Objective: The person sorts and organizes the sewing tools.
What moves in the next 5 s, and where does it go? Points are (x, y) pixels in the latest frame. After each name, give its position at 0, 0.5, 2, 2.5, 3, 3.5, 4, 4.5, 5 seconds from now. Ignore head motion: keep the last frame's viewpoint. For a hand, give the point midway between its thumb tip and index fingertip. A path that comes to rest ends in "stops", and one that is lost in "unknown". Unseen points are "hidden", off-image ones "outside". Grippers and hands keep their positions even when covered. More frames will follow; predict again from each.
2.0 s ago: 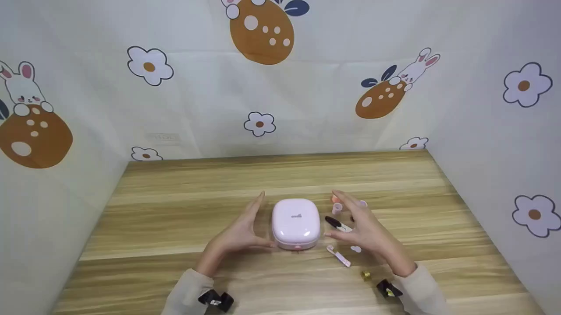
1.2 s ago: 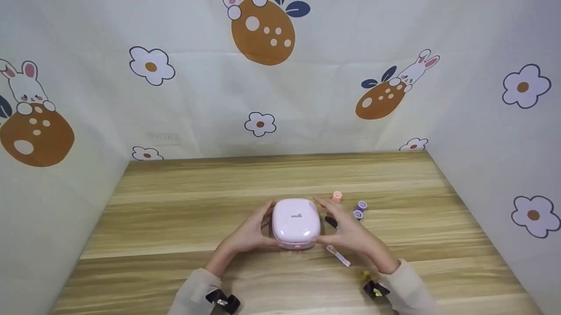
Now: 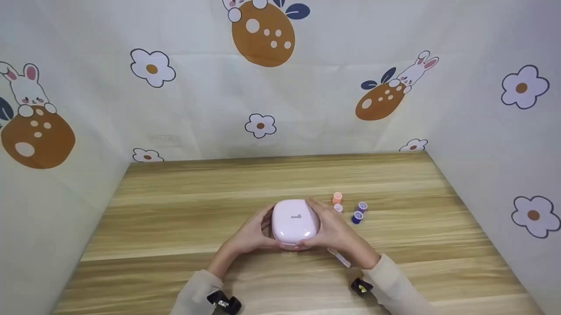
right hand: (300, 223) (299, 223) (296, 228) (297, 222) (303, 207) (300, 193) (299, 181) (297, 176) (296, 174)

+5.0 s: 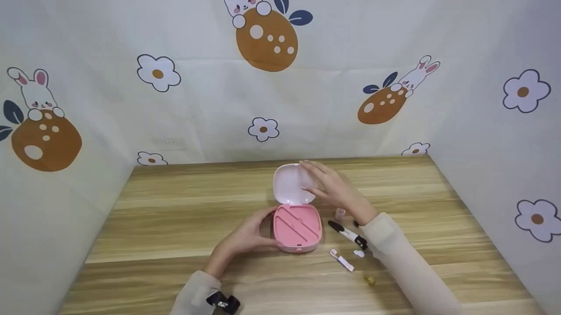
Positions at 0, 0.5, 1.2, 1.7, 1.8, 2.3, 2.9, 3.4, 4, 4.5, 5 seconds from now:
right hand: (299, 178) (304, 180) (311, 201) (299, 217) (298, 220) (295, 228) (295, 229) (296, 227) (297, 225) (297, 227) (303, 223)

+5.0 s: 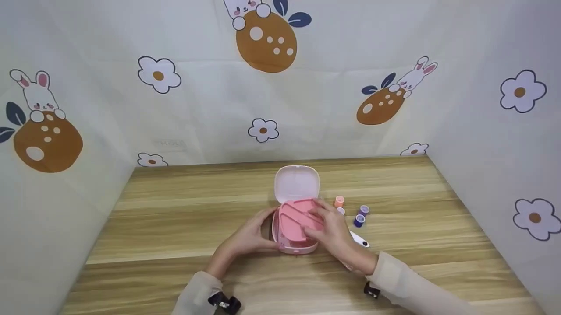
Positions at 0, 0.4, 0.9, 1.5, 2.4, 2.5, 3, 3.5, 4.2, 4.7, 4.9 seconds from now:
pink insert tray: (302, 220) (309, 215) (319, 209) (330, 201) (350, 190) (351, 189) (359, 185) (368, 183) (378, 183) (382, 183) (384, 184)
right hand: (303, 223) (310, 219) (320, 212) (331, 206) (350, 194) (351, 193) (359, 190) (369, 186) (379, 185) (385, 186) (386, 187)

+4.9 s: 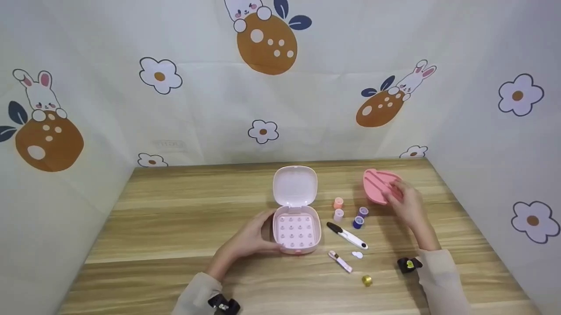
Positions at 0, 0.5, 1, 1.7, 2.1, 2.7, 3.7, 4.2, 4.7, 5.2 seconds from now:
pink insert tray: (383, 186) (384, 193) (384, 201) stops
right hand: (385, 189) (386, 196) (387, 203) (387, 206) (385, 204) (375, 210) (363, 214) stops

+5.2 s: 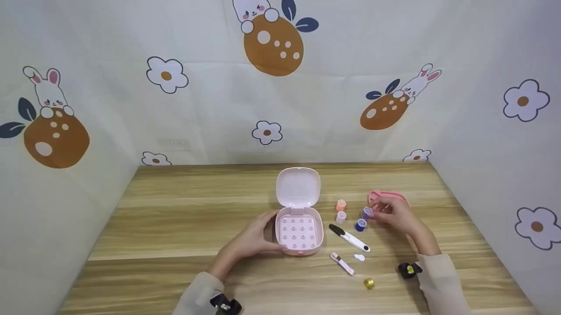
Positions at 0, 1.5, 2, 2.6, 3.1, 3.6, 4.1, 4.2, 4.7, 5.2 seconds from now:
purple thread spool: (366, 213) (359, 206) (350, 205) (340, 206) (331, 207) (323, 206) (316, 209) (315, 209) (314, 211) (312, 214)
right hand: (367, 214) (360, 207) (350, 208) (340, 209) (331, 208) (322, 208) (315, 210) (315, 210) (312, 213) (309, 215)

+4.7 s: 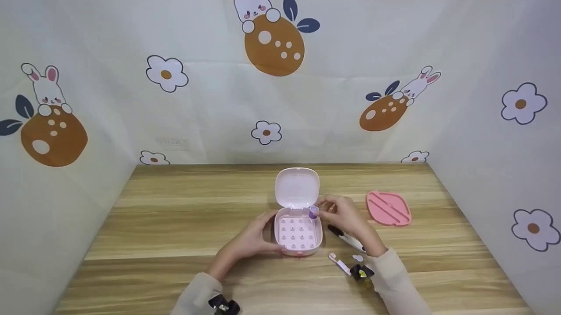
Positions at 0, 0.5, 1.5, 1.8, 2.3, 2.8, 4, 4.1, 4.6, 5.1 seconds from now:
right hand: (311, 213) (308, 215) (305, 218) (307, 218) (313, 218) (318, 215) (354, 216) (356, 218) (359, 225) (359, 227)

